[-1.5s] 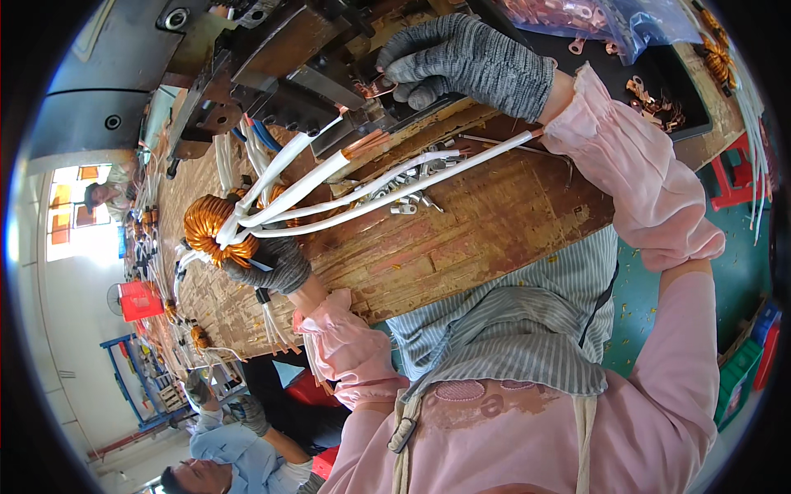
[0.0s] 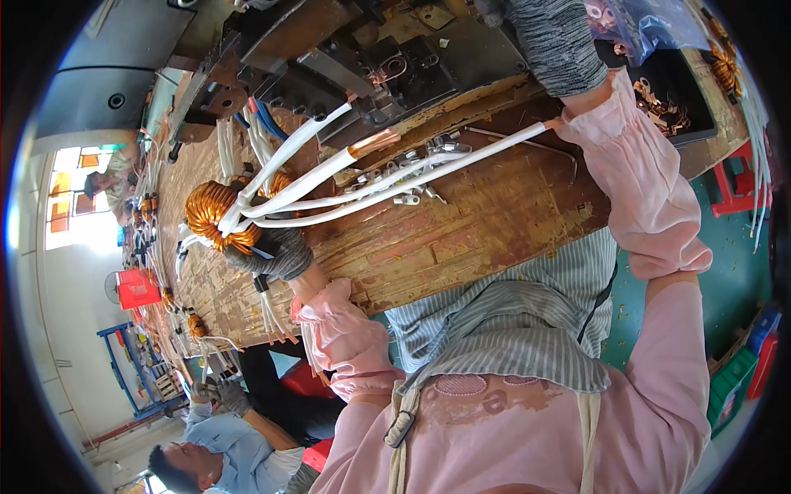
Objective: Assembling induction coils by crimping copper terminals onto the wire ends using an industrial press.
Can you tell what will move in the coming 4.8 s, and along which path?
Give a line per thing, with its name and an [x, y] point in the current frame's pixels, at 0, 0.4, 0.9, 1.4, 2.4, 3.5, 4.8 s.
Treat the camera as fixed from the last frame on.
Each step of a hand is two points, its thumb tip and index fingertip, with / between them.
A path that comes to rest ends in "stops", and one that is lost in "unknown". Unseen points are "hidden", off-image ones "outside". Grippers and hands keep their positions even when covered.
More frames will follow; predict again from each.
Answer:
copper toroidal coil with white leads: [224, 217] [221, 222] [225, 212] [243, 211] [218, 200] stops
copper ring terminal: [389, 69] [453, 135] hidden hidden [439, 157] [437, 180] [441, 190]
copper ring terminal: hidden hidden hidden hidden outside [515, 108] [416, 152]
left hand: [227, 253]/[230, 205] [224, 263]/[226, 212] [233, 277]/[239, 192] [251, 281]/[266, 195] [234, 252]/[237, 176] [219, 260]/[224, 178] [217, 246]/[229, 171]
right hand: outside [458, 139]/[434, 107] [415, 227]/[422, 222] [497, 151]/[509, 141] [570, 11]/outside [546, 95]/[510, 63] [449, 146]/[419, 125]

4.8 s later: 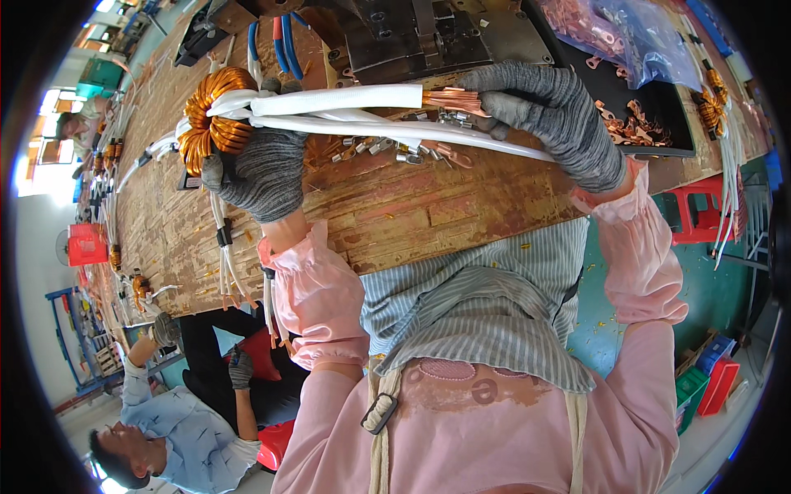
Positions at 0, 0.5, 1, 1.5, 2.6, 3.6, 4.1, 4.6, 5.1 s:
copper toroidal coil with white leads: [219, 121] [199, 133] [197, 108] [199, 110] [204, 113] [202, 112] [216, 105] [232, 100] [217, 115]
copper ring terminal: [454, 156] [428, 157] [406, 158] [391, 168] [385, 169] [401, 158] [405, 159] [414, 173] [441, 209]
copper ring terminal: [465, 101] [455, 71] [449, 58] [440, 50] [406, 62] [418, 59] [419, 59] [429, 69] [474, 148]
left hand: [205, 167]/[235, 93] [223, 185]/[227, 115] [208, 156]/[226, 96] [210, 154]/[220, 98] [210, 150]/[221, 103] [206, 152]/[218, 99] [209, 152]/[229, 93] [219, 137]/[242, 86] [216, 162]/[256, 84]
right hand: [499, 102]/[473, 80] [494, 58]/[467, 50] [476, 43]/[461, 38] [461, 37]/[446, 33] [481, 8]/[473, 21] outside [509, 21]/[500, 24] [503, 57]/[492, 41] [497, 173]/[488, 162]

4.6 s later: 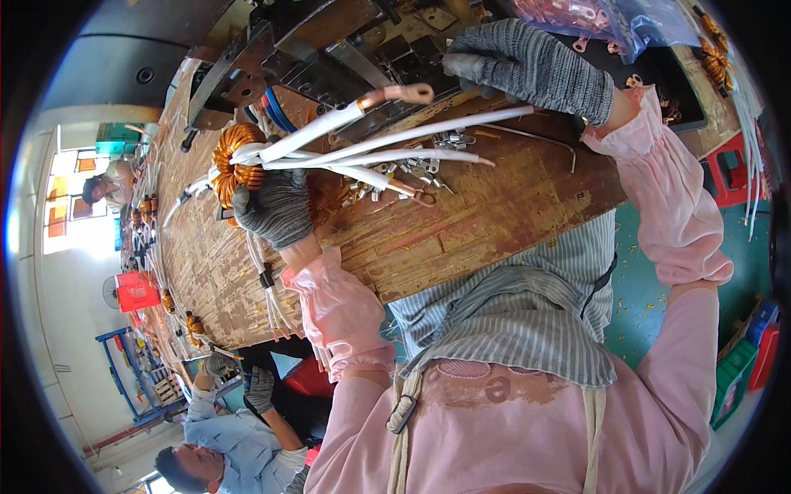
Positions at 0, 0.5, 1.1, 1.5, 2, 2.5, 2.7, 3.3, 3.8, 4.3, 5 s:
copper toroidal coil with white leads: [240, 165] [223, 199] [254, 257] [232, 293] hidden [235, 347] [260, 287] [269, 231] [267, 224] [268, 227] [258, 240]
copper ring terminal: [419, 196] [441, 232] [447, 312] [449, 377] hidden hidden hidden hidden hidden hidden hidden
copper ring terminal: [410, 94] [444, 180] hidden hidden hidden hidden hidden hidden hidden hidden hidden
left hand: [237, 200]/[246, 150] [237, 227]/[253, 154] [289, 310]/[279, 220] [244, 366]/[226, 256] unknown
right hand: [462, 73]/[453, 56] [456, 208]/[459, 191] [528, 276]/[526, 275] [515, 321]/[505, 309] [497, 441]/outside [561, 307]/[557, 174] [506, 309]/[486, 261] [367, 215]/[374, 208] [410, 194]/[423, 172] [403, 239]/[411, 232] [377, 216]/[395, 225]

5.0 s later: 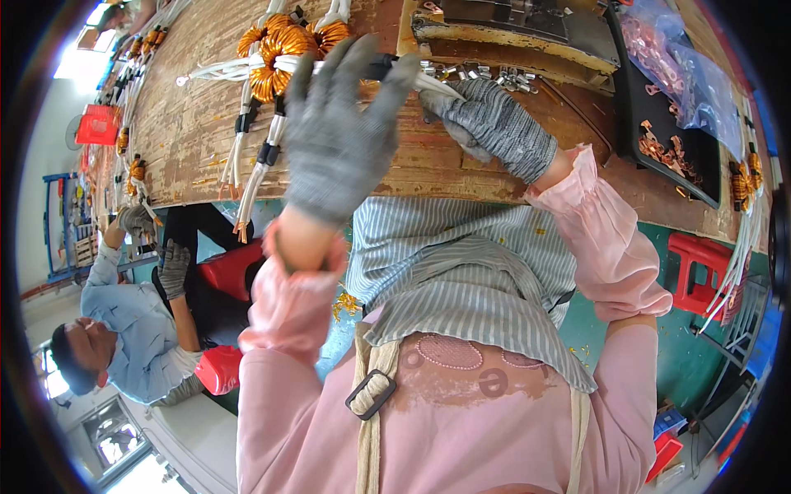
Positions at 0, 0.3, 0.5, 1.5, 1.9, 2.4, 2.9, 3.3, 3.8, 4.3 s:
copper toroidal coil with white leads: [279, 63] [278, 67] [283, 63] [283, 62] [283, 64] [279, 68] [267, 85] [272, 86] [258, 88] [285, 33]
left hand: [382, 117]/[407, 55] [429, 85]/[438, 49] [437, 78]/[436, 51] [426, 96]/[440, 59] [425, 97]/[437, 60] [430, 95]/[433, 60] [442, 105]/[449, 75] [458, 120]/[488, 102] [247, 177]/[306, 125] [255, 59]/[285, 25]
right hand: [427, 100]/[430, 125] [451, 112]/[463, 107] [454, 124]/[460, 119] [582, 116]/[559, 108] [464, 129]/[489, 107] [469, 120]/[502, 119] [569, 162]/[584, 170] [390, 62]/[406, 40] [287, 111]/[309, 116] [413, 73]/[426, 92]

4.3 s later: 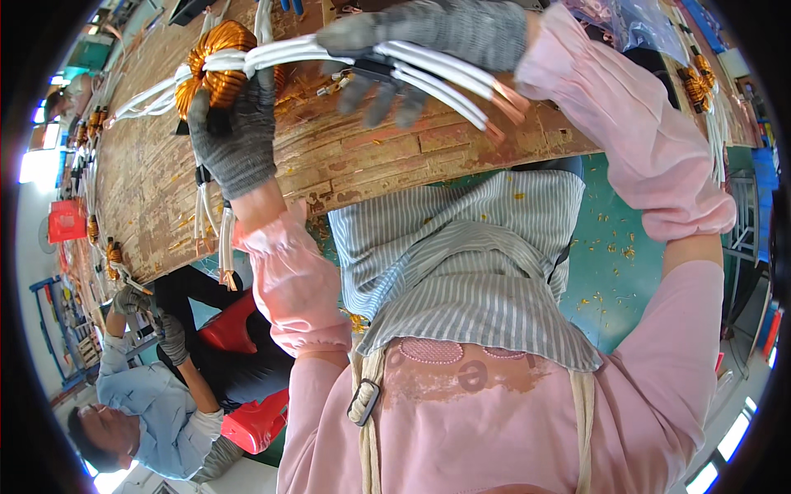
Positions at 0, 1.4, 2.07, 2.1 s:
copper toroidal coil with white leads: [218, 69] [237, 72] stops
left hand: [196, 103]/[217, 64] [410, 54]/[420, 23] [427, 50]/[440, 38] [426, 50]/[440, 38]
right hand: [347, 71]/[365, 87] [442, 97]/[447, 77] [478, 73]/[478, 58] [477, 73]/[478, 58]

